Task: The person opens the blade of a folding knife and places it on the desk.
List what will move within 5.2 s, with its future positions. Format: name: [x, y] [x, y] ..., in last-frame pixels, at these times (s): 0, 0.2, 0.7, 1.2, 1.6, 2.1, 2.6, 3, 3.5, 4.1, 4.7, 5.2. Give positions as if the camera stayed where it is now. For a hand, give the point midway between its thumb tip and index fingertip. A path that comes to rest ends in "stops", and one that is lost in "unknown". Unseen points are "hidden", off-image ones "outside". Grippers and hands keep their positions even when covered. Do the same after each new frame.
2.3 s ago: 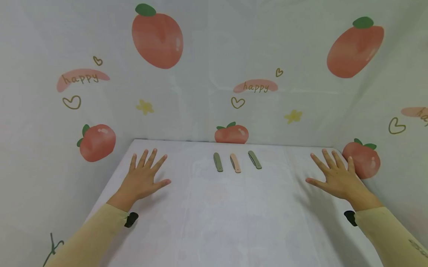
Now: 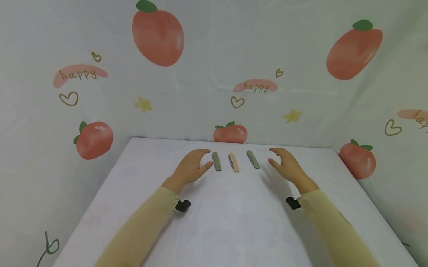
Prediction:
green folding knife: [253, 159] [253, 159] [253, 159] [253, 159] [253, 160] [255, 167] [254, 169] [254, 170] [253, 174] [253, 180] stops
left hand: [209, 158] [216, 159] [230, 160] [240, 161] [243, 164] [251, 167] [254, 171] [254, 172] [252, 175] [250, 182] [248, 182] [245, 182]
right hand: [268, 155] [265, 154] [257, 152] [253, 152] [248, 155] [251, 161] [252, 162] [253, 162] [252, 165] [250, 169] stops

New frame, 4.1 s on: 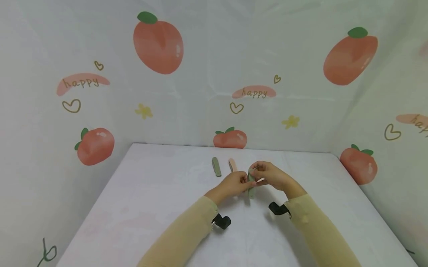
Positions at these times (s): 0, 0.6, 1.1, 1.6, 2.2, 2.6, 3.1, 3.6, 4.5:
green folding knife: [251, 185] [251, 187] [251, 187] [248, 187] [249, 184] [249, 183] [249, 188] [247, 193] [247, 182]
left hand: [250, 187] [247, 187] [244, 187] [242, 186] [237, 181] [234, 180] [232, 184] [229, 187] [224, 177]
right hand: [249, 174] [248, 175] [250, 176] [250, 176] [254, 174] [255, 175] [254, 179] [254, 186] [258, 176]

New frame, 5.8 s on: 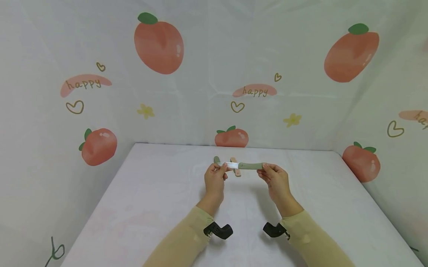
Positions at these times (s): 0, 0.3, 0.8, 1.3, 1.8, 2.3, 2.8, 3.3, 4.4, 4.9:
green folding knife: [246, 166] [246, 168] [245, 173] [246, 179] [249, 185] [260, 186] [272, 198] [275, 204] stops
left hand: [223, 167] [224, 168] [224, 172] [224, 179] [225, 186] [223, 179] [224, 170] [227, 166] [233, 169] [235, 174]
right hand: [261, 165] [261, 167] [261, 174] [263, 181] [266, 187] [278, 189] [289, 200] [292, 206] [292, 199] [278, 190]

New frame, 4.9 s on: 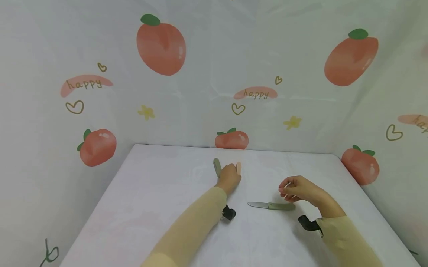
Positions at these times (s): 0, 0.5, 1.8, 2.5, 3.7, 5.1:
pink folding knife: [239, 169] [241, 174] [246, 180] [245, 190] [245, 182] [244, 189]
left hand: [235, 176] [238, 181] [243, 182] [242, 188] [227, 177] [223, 180]
right hand: [279, 192] [262, 178] [247, 172] [243, 179] [253, 176] [253, 184]

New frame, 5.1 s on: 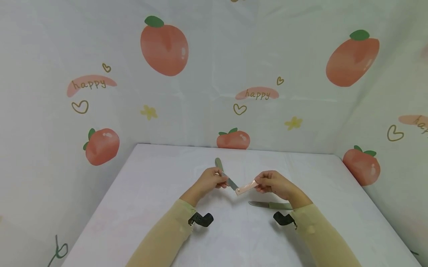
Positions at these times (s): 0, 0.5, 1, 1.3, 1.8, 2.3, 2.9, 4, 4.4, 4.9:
pink folding knife: [245, 188] [243, 175] [244, 171] [244, 174] [244, 181] [244, 186] [246, 191] stops
left hand: [224, 180] [219, 172] [219, 170] [220, 174] [220, 183] [220, 187] [216, 177] [216, 167] [218, 171] [218, 174]
right hand: [254, 183] [256, 175] [257, 171] [258, 175] [259, 183] [258, 188] [260, 193] [261, 197] [262, 195] [255, 189]

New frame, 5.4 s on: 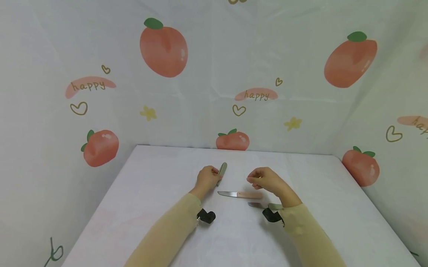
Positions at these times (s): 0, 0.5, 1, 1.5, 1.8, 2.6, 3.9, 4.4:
green folding knife: [221, 174] [226, 172] [229, 176] [230, 180] [229, 183] [229, 186] [230, 193] [230, 189]
left hand: [218, 176] [223, 175] [227, 179] [228, 183] [227, 183] [221, 181] [212, 182] [209, 180]
right hand: [246, 181] [240, 169] [234, 165] [231, 170] [229, 172] [232, 174] [238, 187] [239, 183]

